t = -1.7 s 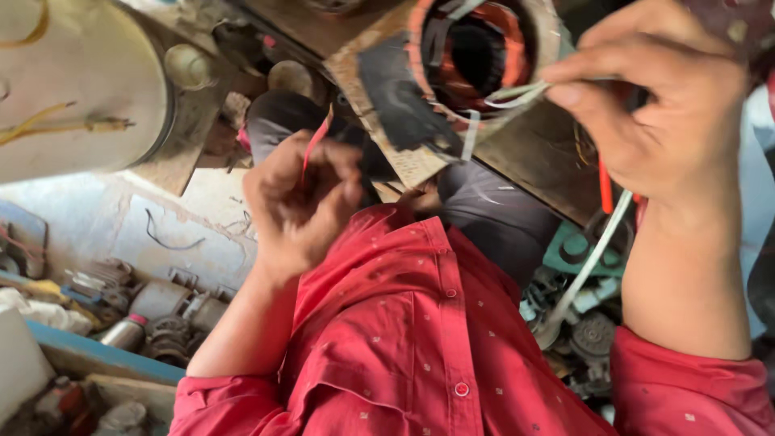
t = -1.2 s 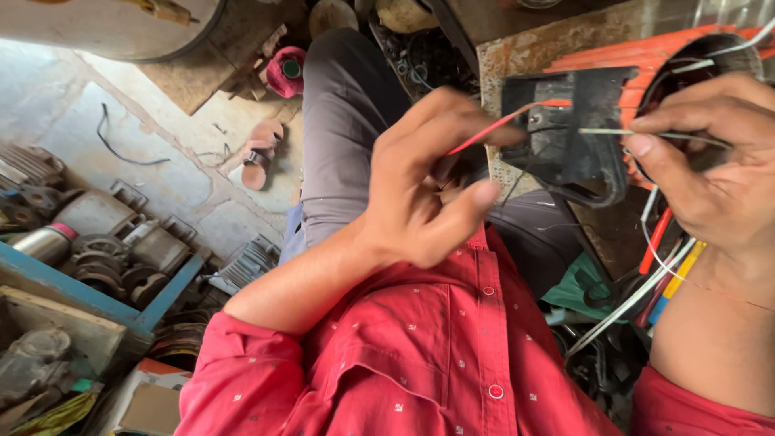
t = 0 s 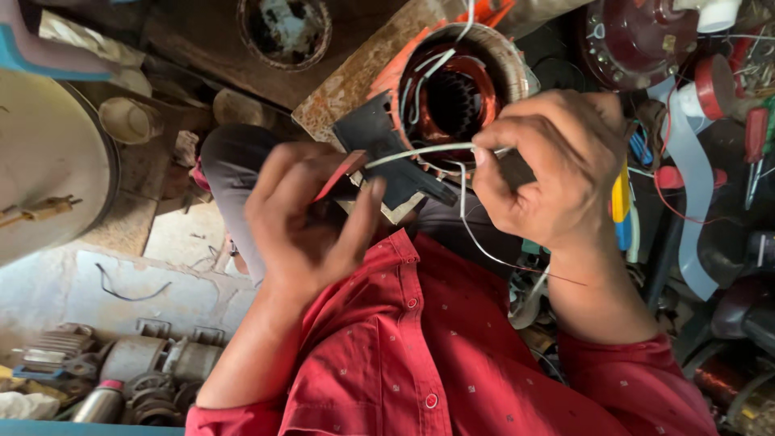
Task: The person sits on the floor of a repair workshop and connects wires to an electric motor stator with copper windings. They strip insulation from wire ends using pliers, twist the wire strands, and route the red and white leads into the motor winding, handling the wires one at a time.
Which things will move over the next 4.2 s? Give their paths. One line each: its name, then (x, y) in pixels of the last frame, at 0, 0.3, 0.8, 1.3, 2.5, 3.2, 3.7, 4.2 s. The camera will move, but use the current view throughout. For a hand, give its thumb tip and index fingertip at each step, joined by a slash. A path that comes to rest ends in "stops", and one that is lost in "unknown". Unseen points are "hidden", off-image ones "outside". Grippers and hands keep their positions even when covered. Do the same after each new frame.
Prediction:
short red wire: (338, 176) (439, 241) (590, 339) (551, 161) (572, 111) (642, 167) (654, 174) (653, 169)
short white insulating sleeve: (426, 150) (536, 275) (573, 338) hidden hidden hidden hidden hidden
long white insulating sleeve: (591, 217) (591, 217) (591, 217) outside (757, 172) outside outside outside
red-handled pliers: (579, 173) (579, 173) (579, 173) (579, 173) (727, 193) (652, 247) (667, 248) (667, 245)
left hand: (374, 182)/(354, 166) (518, 407)/(540, 371) (602, 356)/(611, 345) (581, 175)/(580, 177) (609, 112)/(606, 110) (675, 199)/(669, 200) stops
right hand: (488, 148)/(499, 149) (587, 247)/(610, 241) (610, 340)/(622, 338) outside (721, 262)/(692, 252) (619, 279)/(615, 257) (640, 275)/(630, 242) (644, 274)/(631, 241)

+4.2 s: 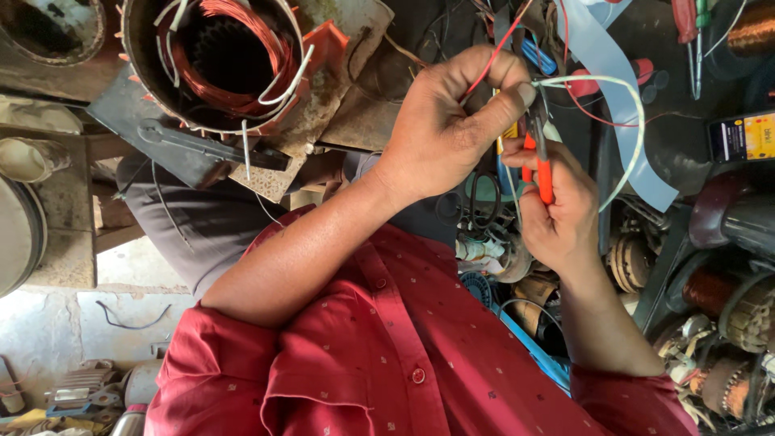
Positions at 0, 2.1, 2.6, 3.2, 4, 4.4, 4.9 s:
short red wire: (487, 67) hidden (445, 84) (345, 88) (175, 94) (220, 179) (512, 286)
short white insulating sleeve: hidden hidden (491, 109) (394, 112) (227, 116) (364, 160) (520, 210)
long white insulating sleeve: (634, 99) hidden (481, 119) stops
red-handled pliers: (538, 151) hidden (539, 71) stops
left hand: (522, 96)/(519, 103) (496, 38)/(501, 24) (479, 117)/(485, 120) (375, 275)/(363, 247) (130, 235)/(21, 185) outside (482, 302)/(488, 280)

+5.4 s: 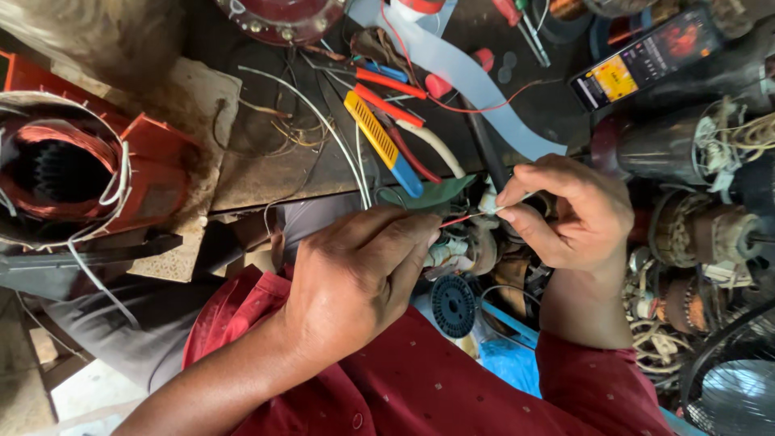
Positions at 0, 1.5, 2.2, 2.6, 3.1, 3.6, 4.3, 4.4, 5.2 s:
short red wire: (451, 222) (415, 218) (370, 219) (353, 220) (335, 221) (326, 216) hidden hidden hidden
short white insulating sleeve: (499, 210) (456, 206) (399, 205) (361, 219) hidden hidden (282, 277) (284, 282) (217, 418)
left hand: (425, 245)/(431, 218) (393, 240)/(396, 217) (355, 239)/(351, 221) (342, 243)/(338, 223) (323, 242)/(314, 233) (325, 231)/(317, 223) (278, 292)/(268, 275) (263, 305)/(257, 292) (233, 430)/(208, 418)
right hand: (501, 205)/(521, 168) (452, 198)/(464, 187) (393, 195)/(403, 187) (362, 211)/(374, 197) (355, 197)/(345, 195) (350, 201)/(354, 198) (309, 276)/(293, 255) (305, 289)/(294, 254) (233, 404)/(211, 418)

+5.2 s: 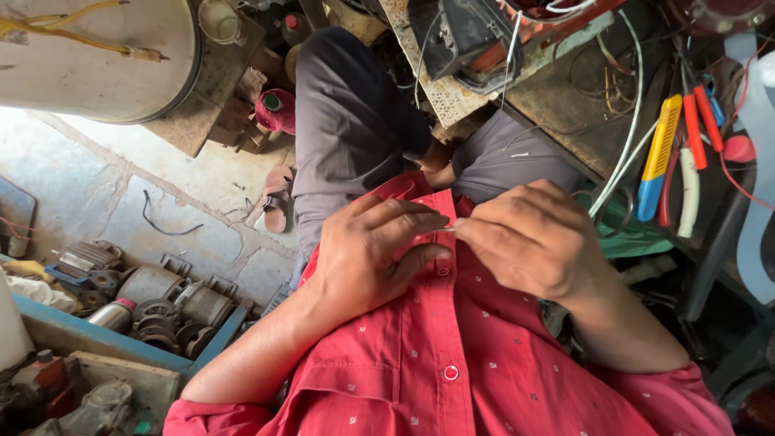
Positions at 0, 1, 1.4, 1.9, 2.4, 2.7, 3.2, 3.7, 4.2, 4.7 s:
short red wire: hidden hidden hidden (474, 174) (476, 202) (466, 198) (345, 208) (462, 223) (465, 223) (461, 217)
short white insulating sleeve: (447, 229) (445, 191) (460, 192) (451, 176) hidden hidden hidden hidden hidden hidden
left hand: (437, 251)/(436, 224) (410, 206)/(426, 186) (442, 208)/(447, 185) (419, 194)/(438, 173) (445, 211)/(464, 186) (441, 214)/(456, 194) (433, 239)/(446, 218) (443, 229)/(444, 217) (449, 231)/(455, 217) (453, 223)/(448, 210)
right hand: (466, 230)/(464, 221) (470, 172)/(491, 158) (477, 187)/(523, 205) (496, 185)/(522, 149) (492, 204)/(494, 202) (502, 207)/(512, 178) (482, 218)/(482, 209) (525, 221)/(510, 215) (490, 232)/(501, 207) (484, 222)/(526, 181)

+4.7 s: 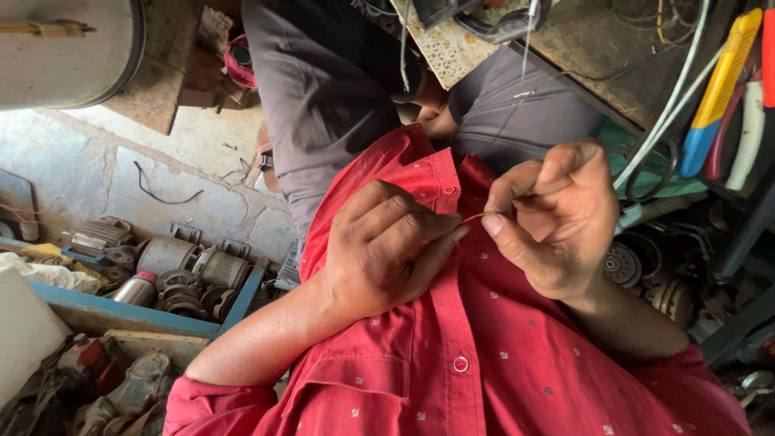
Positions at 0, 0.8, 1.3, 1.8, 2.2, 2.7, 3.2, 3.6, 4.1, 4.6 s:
short red wire: (466, 220) (462, 200) (429, 202) (369, 200) (330, 189) (305, 141) (322, 128) (364, 91) (473, 82) (396, 51)
short white insulating sleeve: hidden hidden (389, 200) (336, 195) (296, 183) (277, 142) (306, 115) (329, 94) hidden hidden
left hand: (457, 230)/(449, 221) (450, 210)/(456, 201) (412, 210)/(419, 203) (357, 205)/(361, 199) (321, 190)/(327, 186) (300, 152)/(309, 151) (311, 138)/(316, 133) (348, 97)/(353, 88) (452, 94)/(450, 65) (459, 102)/(457, 80)
right hand: (494, 217)/(546, 170) (498, 200)/(562, 158) (535, 191)/(610, 170) unknown

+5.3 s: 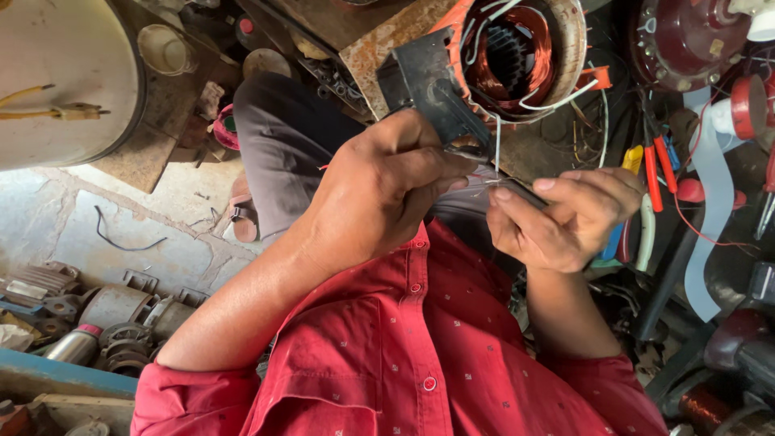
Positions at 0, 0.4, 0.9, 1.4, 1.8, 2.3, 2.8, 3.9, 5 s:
short red wire: (329, 167) (362, 162) (363, 155) (353, 165) (357, 166) (369, 149) (371, 137) (379, 143) (372, 143)
white-sleeved copper stator lead: (496, 163) (504, 169) (512, 168) (515, 166) (507, 169) (504, 168) (505, 160) (502, 174) (505, 169)
left hand: (448, 186)/(467, 168) (457, 194)/(487, 177) (460, 190)/(484, 170) (455, 187)/(472, 165) (460, 194)/(474, 173) (462, 214)/(493, 178) (469, 207)/(499, 177) (474, 199)/(500, 171) (468, 199)/(497, 172)
right hand: (498, 193)/(498, 197) (508, 217)/(515, 221) (516, 215)/(538, 215) (520, 218)/(548, 212) (507, 222)/(528, 218) (500, 214)/(517, 216) (524, 182)/(537, 179) (515, 218)/(511, 172) (511, 199)/(532, 209)

